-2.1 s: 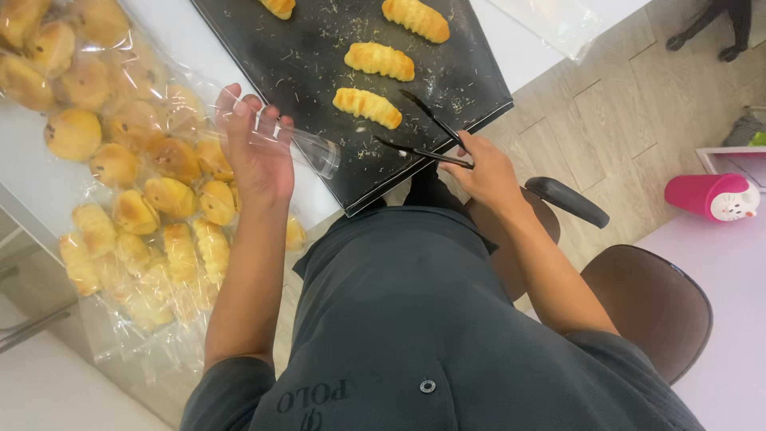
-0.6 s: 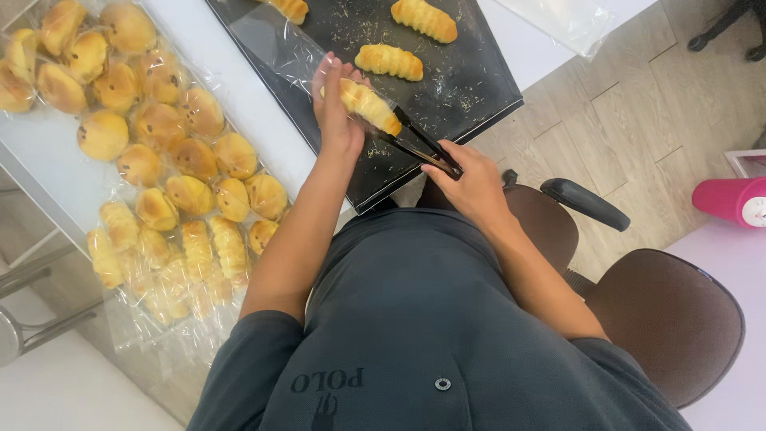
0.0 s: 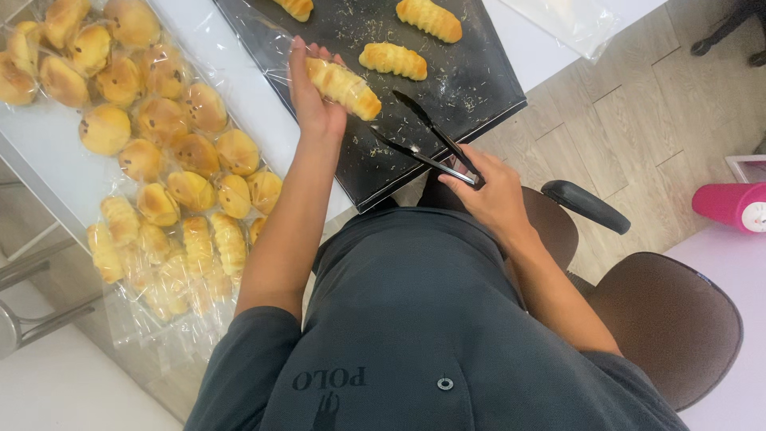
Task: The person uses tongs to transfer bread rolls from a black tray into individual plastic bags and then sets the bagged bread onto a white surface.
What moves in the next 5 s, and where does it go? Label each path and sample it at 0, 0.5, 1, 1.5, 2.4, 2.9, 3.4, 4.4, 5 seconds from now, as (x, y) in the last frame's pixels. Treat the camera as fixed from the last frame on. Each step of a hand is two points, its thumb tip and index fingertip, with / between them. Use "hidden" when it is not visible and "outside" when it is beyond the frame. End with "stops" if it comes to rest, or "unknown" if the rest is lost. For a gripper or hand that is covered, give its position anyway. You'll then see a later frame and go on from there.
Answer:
black tongs: (434, 147) (426, 136) (418, 129) (418, 153) (437, 137) (467, 109) (635, 1) (622, 30) (562, 62)
ridged bread roll: (343, 87) (339, 78) (322, 47) (231, 65) (105, 210) (127, 204) stops
clear plastic bag: (309, 65) (318, 63) (335, 62) (248, 85) (120, 231) (133, 223) stops
clear plastic bag: hidden hidden hidden hidden hidden hidden hidden (606, 44) (485, 141)
left hand: (298, 42)/(299, 47) (327, 44)/(322, 38) (377, 62)/(361, 44) (261, 79)/(262, 67) (121, 221)/(141, 222) (136, 207)/(164, 225) (371, 16)/(373, 4) (607, 51)/(611, 42) (470, 202)/(477, 193)
right hand: (442, 177)/(455, 145) (432, 165)/(441, 140) (427, 151)/(435, 130) (428, 182)/(438, 148) (451, 164)/(456, 134) (483, 139)/(493, 111) (637, 59)/(630, 40) (582, 73)/(595, 54) (497, 113)/(519, 102)

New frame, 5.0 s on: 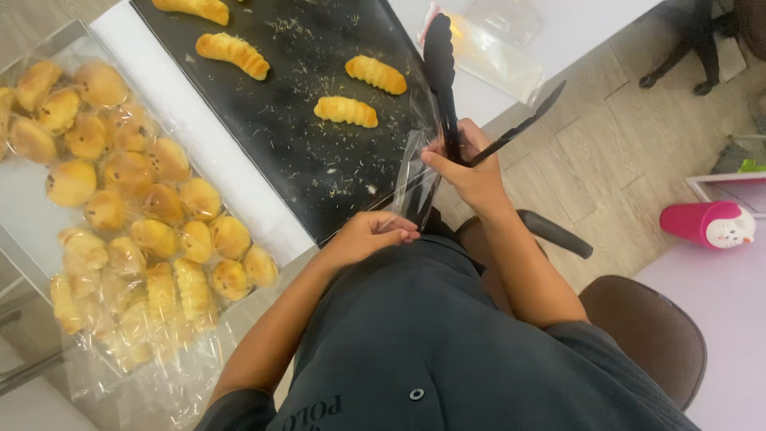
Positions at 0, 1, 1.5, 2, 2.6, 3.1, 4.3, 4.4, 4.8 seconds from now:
black tongs: (469, 110) (393, 166) (455, 127) (448, 108) (412, 118) (354, 148) (336, 171) (343, 177) (390, 134)
clear plastic bag: (415, 180) (297, 87) (400, 32) (378, 52) (373, 90) (309, 105) (269, 138) (262, 145) (225, 162)
left hand: (408, 236)/(417, 226) (340, 123)/(339, 116) (444, 87)/(427, 73) (449, 106)/(424, 87) (403, 108)/(389, 93) (307, 134)/(304, 105) (274, 130)/(269, 119) (243, 126)/(237, 114) (199, 142)/(195, 136)
right hand: (420, 155)/(439, 145) (423, 189)/(418, 194) (474, 136)/(469, 141) (477, 127)/(469, 135) (438, 141)/(435, 144) (383, 168)/(380, 168) (365, 193)/(366, 196) (374, 191)/(369, 185) (404, 151)/(411, 122)

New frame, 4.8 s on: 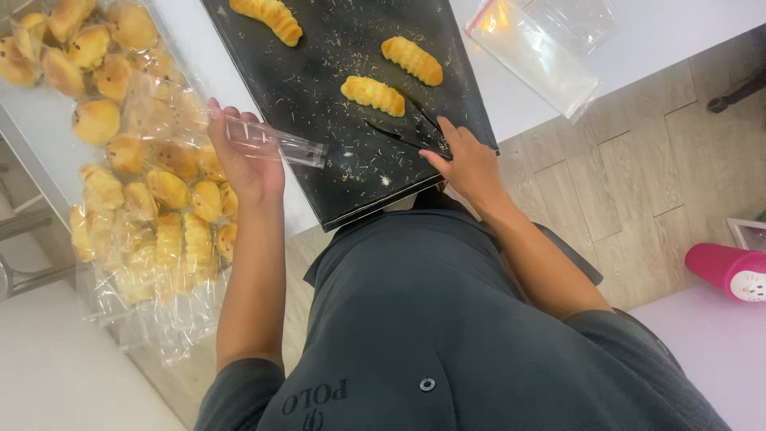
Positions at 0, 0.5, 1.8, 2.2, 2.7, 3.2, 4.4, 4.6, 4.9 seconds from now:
black tongs: (414, 131) (416, 124) (367, 176) (352, 146) (393, 177) (412, 148) (598, 112) (623, 114) (639, 95)
ridged bread roll: (373, 95) (368, 98) (288, 124) (255, 95) (136, 126) (32, 230) (73, 204) hidden hidden
clear plastic bag: (239, 133) (234, 132) (242, 115) (275, 112) (150, 150) (41, 245) (81, 222) hidden hidden
left hand: (215, 111)/(214, 101) (210, 107)/(220, 102) (238, 86)/(250, 89) (299, 90)/(286, 86) (169, 124)/(174, 133) (12, 217)/(32, 221) (496, 100)/(512, 75) (517, 63)/(519, 35) (490, 42)/(505, 39)
right hand: (424, 152)/(439, 121) (423, 144)/(432, 122) (383, 203)/(388, 180) (360, 167)/(367, 137) (407, 204)/(409, 179) (427, 182)/(432, 140) (609, 135)/(577, 131) (645, 131)/(604, 137) (665, 108)/(625, 119)

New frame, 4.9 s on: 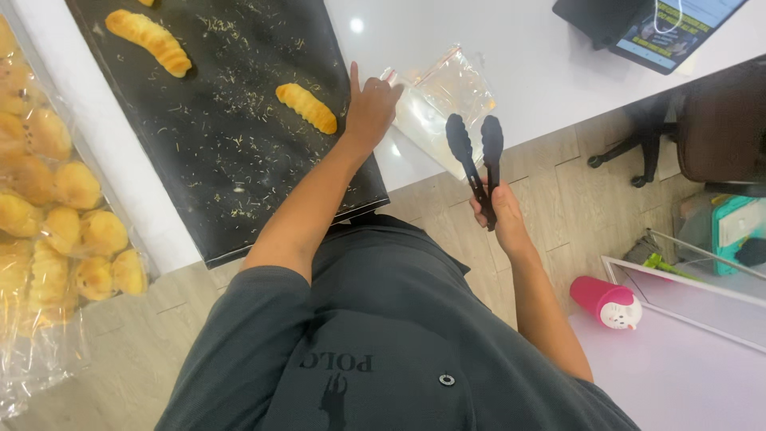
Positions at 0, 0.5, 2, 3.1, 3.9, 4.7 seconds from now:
black tongs: (481, 170) (489, 139) (456, 106) (474, 92) (476, 85) (313, 156)
clear plastic bag: (413, 110) (421, 120) (427, 127) (420, 108) (282, 116) (246, 188)
pack of clear bags with red strip: (431, 126) (431, 126) (454, 134) (444, 116) (427, 74) (427, 74)
left hand: (380, 97)/(393, 96) (373, 102)/(381, 103) (396, 115)/(411, 106) (381, 77)/(392, 77) (213, 105)/(210, 89) (192, 171)/(169, 89)
right hand: (497, 186)/(475, 188) (507, 159)/(481, 158) (445, 147)/(458, 119) (467, 132)/(477, 116) (479, 123)/(488, 110) (250, 199)/(280, 174)

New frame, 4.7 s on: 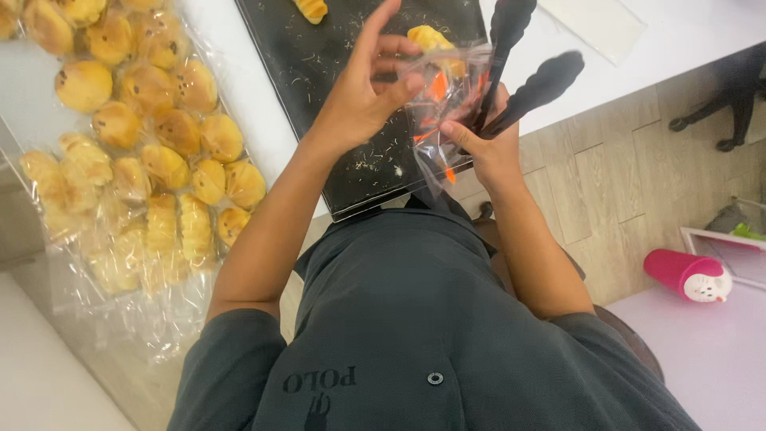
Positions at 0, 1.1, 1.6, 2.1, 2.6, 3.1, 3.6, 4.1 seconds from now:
black tongs: (512, 74) outside outside (509, 102) (444, 169) (430, 139) (397, 126) (382, 139)
clear plastic bag: (445, 110) (450, 65) (457, 98) (420, 129) (416, 171) (397, 83) (374, 74) (339, 77)
pack of clear bags with red strip: (592, 24) (592, 24) outside (599, 29) stops
left hand: (421, 83)/(391, 2) (448, 77)/(468, 54) (456, 81)/(459, 78) (424, 105)/(425, 86) (405, 185)/(427, 155) (404, 190)/(404, 151) (408, 161)/(399, 127) (375, 117)/(376, 74)
right hand: (433, 128)/(466, 99) (599, 36)/(625, 12) (564, 5)/outside (528, 112)/(537, 106) (451, 181)/(465, 176) (436, 158)/(459, 147) (411, 163)/(411, 149) (406, 171)/(407, 164)

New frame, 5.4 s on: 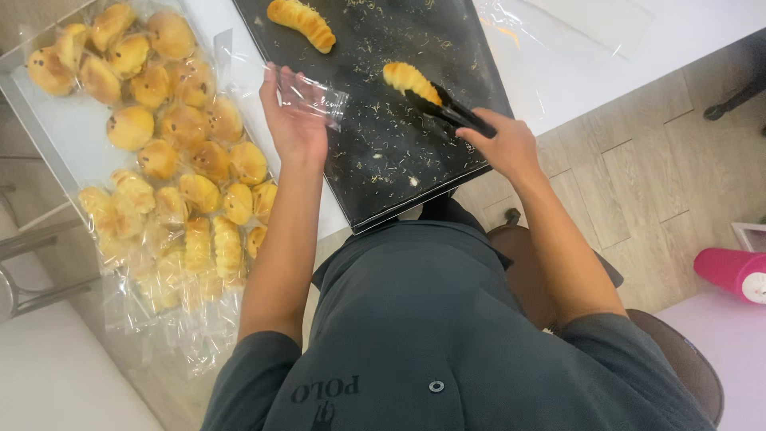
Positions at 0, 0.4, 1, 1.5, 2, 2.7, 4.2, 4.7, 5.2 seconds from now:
black tongs: (454, 113) (428, 151) (406, 155) (414, 159) (425, 160) (410, 156) (492, 85) (512, 34) outside
ridged bread roll: (412, 84) (377, 124) (350, 119) (336, 103) (332, 79) (307, 72) (108, 184) stops
clear plastic bag: (287, 86) (309, 87) (319, 96) (318, 88) (341, 83) (323, 99) (113, 209) stops
clear plastic bag: hidden hidden hidden hidden hidden hidden (512, 57) (519, 44) (559, 37)
left hand: (269, 71)/(269, 69) (312, 73)/(313, 72) (325, 87)/(322, 82) (333, 87)/(337, 84) (360, 80)/(355, 81) (339, 94)/(335, 73) (67, 261)/(69, 266) (286, 161)/(274, 147) (481, 114)/(474, 104)
right hand: (460, 129)/(465, 114) (435, 173)/(447, 148) (410, 179)/(423, 158) (420, 179)/(432, 161) (428, 174)/(437, 161) (413, 185)/(425, 153) (482, 134)/(494, 121) (520, 70)/(536, 62) (566, 62)/(583, 31)

